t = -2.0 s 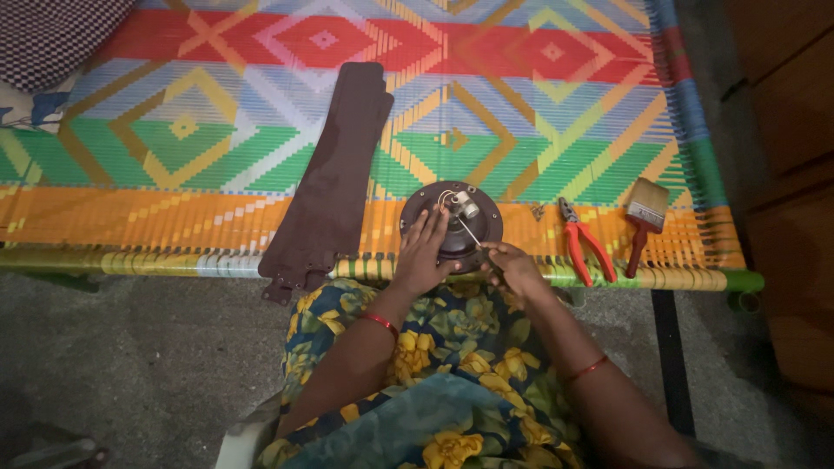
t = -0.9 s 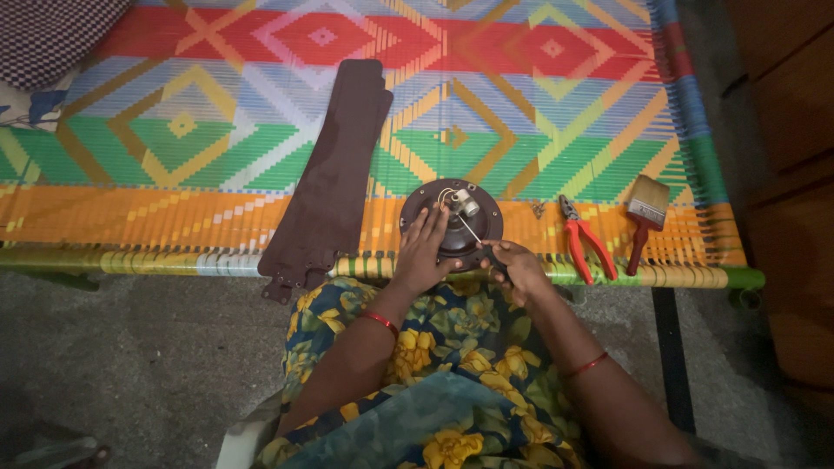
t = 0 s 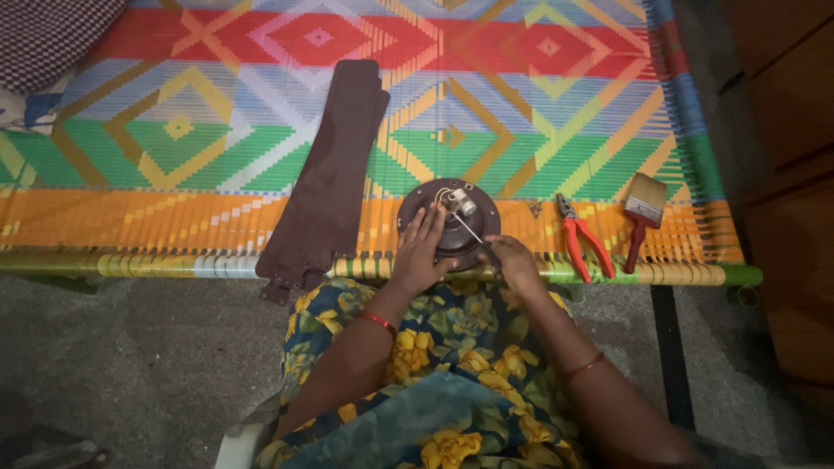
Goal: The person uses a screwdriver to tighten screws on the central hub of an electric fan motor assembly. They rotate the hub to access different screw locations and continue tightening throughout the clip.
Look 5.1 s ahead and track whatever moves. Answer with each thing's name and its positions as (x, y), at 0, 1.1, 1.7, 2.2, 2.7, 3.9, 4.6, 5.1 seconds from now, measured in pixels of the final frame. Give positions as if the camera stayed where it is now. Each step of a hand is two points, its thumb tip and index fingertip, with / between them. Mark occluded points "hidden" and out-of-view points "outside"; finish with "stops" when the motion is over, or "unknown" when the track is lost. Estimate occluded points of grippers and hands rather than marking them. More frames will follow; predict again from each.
left hand: (459, 264)/(441, 207) (458, 265)/(435, 204) (458, 263)/(437, 208) (457, 263)/(438, 210) (458, 263)/(437, 210) (453, 255)/(437, 212) (476, 237)/(478, 244) (475, 240)/(475, 242)
right hand: (494, 245)/(486, 240) (490, 260)/(487, 233) (492, 249)/(491, 237) (490, 251)/(489, 236) (494, 251)/(489, 243) (483, 250)/(484, 237) (486, 250)/(487, 235) (491, 256)/(487, 270)

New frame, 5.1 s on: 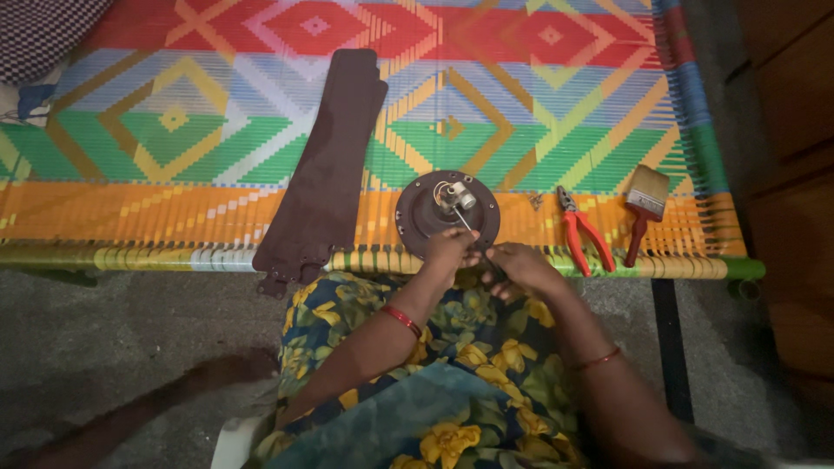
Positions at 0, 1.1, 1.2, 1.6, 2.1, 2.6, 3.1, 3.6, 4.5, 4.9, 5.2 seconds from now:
screwdriver with black handle: (476, 241) (469, 233) (469, 233) (469, 232) (472, 234) (494, 224) (491, 226) stops
left hand: (475, 234)/(474, 236) (472, 230)/(473, 232) (473, 230)/(475, 232) (474, 231)/(472, 234) (472, 229)/(477, 230) (450, 239)/(445, 205) (452, 253)/(443, 209) stops
right hand: (491, 250)/(487, 264) (483, 264)/(489, 260) (481, 266)/(492, 256) (473, 268)/(492, 257) (482, 255)/(481, 251) (507, 240)/(502, 232) (505, 231)/(501, 234) (503, 240)/(503, 227) stops

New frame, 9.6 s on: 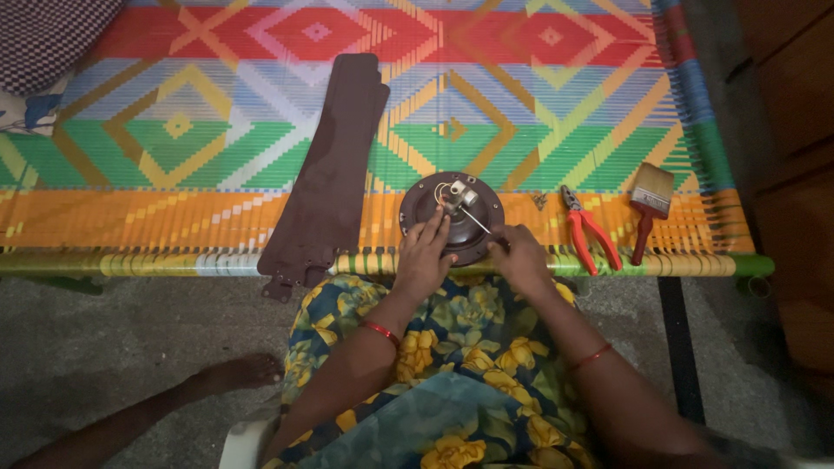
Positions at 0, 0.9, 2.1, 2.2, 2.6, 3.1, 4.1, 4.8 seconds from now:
screwdriver with black handle: (489, 232) (489, 236) (478, 240) (483, 237) (504, 221) (497, 222) (482, 235) (489, 233)
left hand: (455, 260)/(446, 217) (455, 261)/(447, 219) (454, 260)/(446, 221) (454, 259)/(446, 218) (463, 253)/(463, 217) (465, 257)/(458, 207) (456, 258)/(447, 213) (445, 229)/(439, 214)

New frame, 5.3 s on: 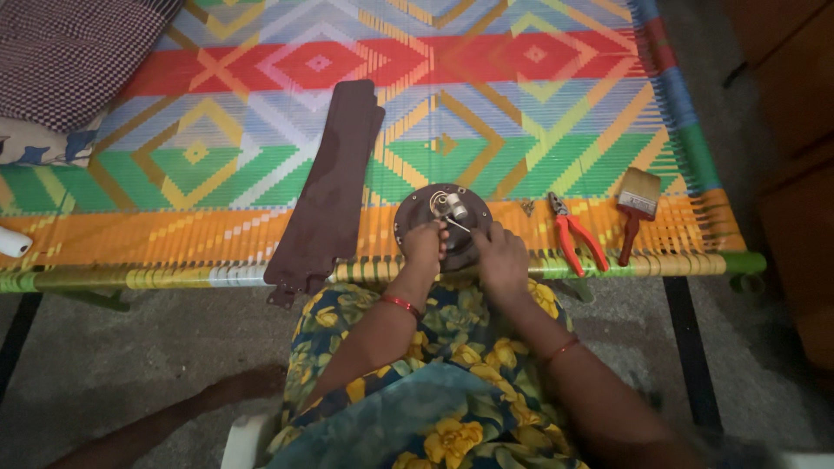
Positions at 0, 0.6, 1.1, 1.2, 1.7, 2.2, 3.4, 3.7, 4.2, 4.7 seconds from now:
screwdriver with black handle: (469, 231) (470, 235) (471, 241) (471, 245) (478, 253) (478, 253) (483, 254) (483, 253) (483, 255) (500, 242)
right hand: (485, 251)/(477, 232) (477, 248)/(476, 237) (477, 252)/(478, 239) (477, 251)/(480, 242) (486, 263)/(486, 247) (484, 266)/(486, 251) (485, 264)/(491, 254) (486, 263)/(490, 255) (484, 265)/(491, 255) (505, 257)/(510, 248)

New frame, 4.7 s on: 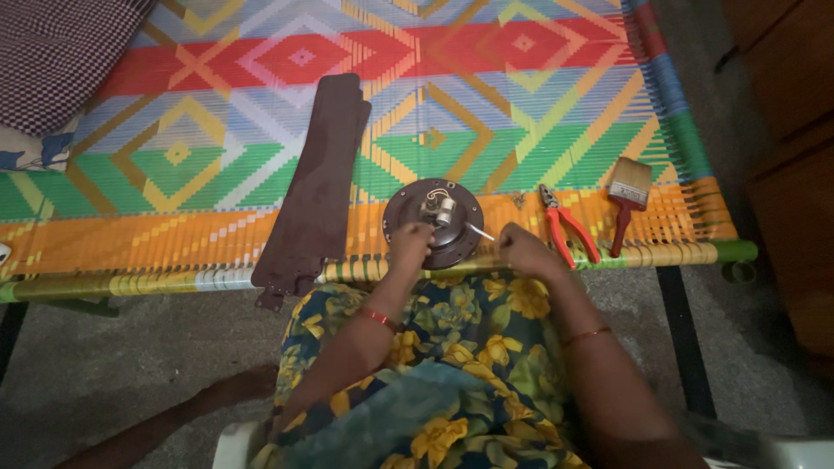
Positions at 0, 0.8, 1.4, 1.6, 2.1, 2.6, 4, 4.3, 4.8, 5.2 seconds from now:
screwdriver with black handle: (490, 237) (482, 227) (544, 227) (537, 227) (536, 223) (472, 224) (476, 223) (487, 227) (479, 224) (479, 226)
left hand: (429, 229)/(432, 229) (441, 246)/(448, 246) (426, 227)/(425, 211) (431, 232)/(427, 203) (434, 234)/(428, 202) (435, 235)/(430, 204) stops
right hand: (496, 252)/(501, 243) (474, 246)/(475, 241) (539, 240)/(543, 240) (532, 236)/(536, 236) (536, 234)/(537, 227) (455, 239)/(470, 210) (459, 234)/(471, 222) (464, 231)/(476, 217) (462, 236)/(472, 221) (462, 237)/(471, 224)

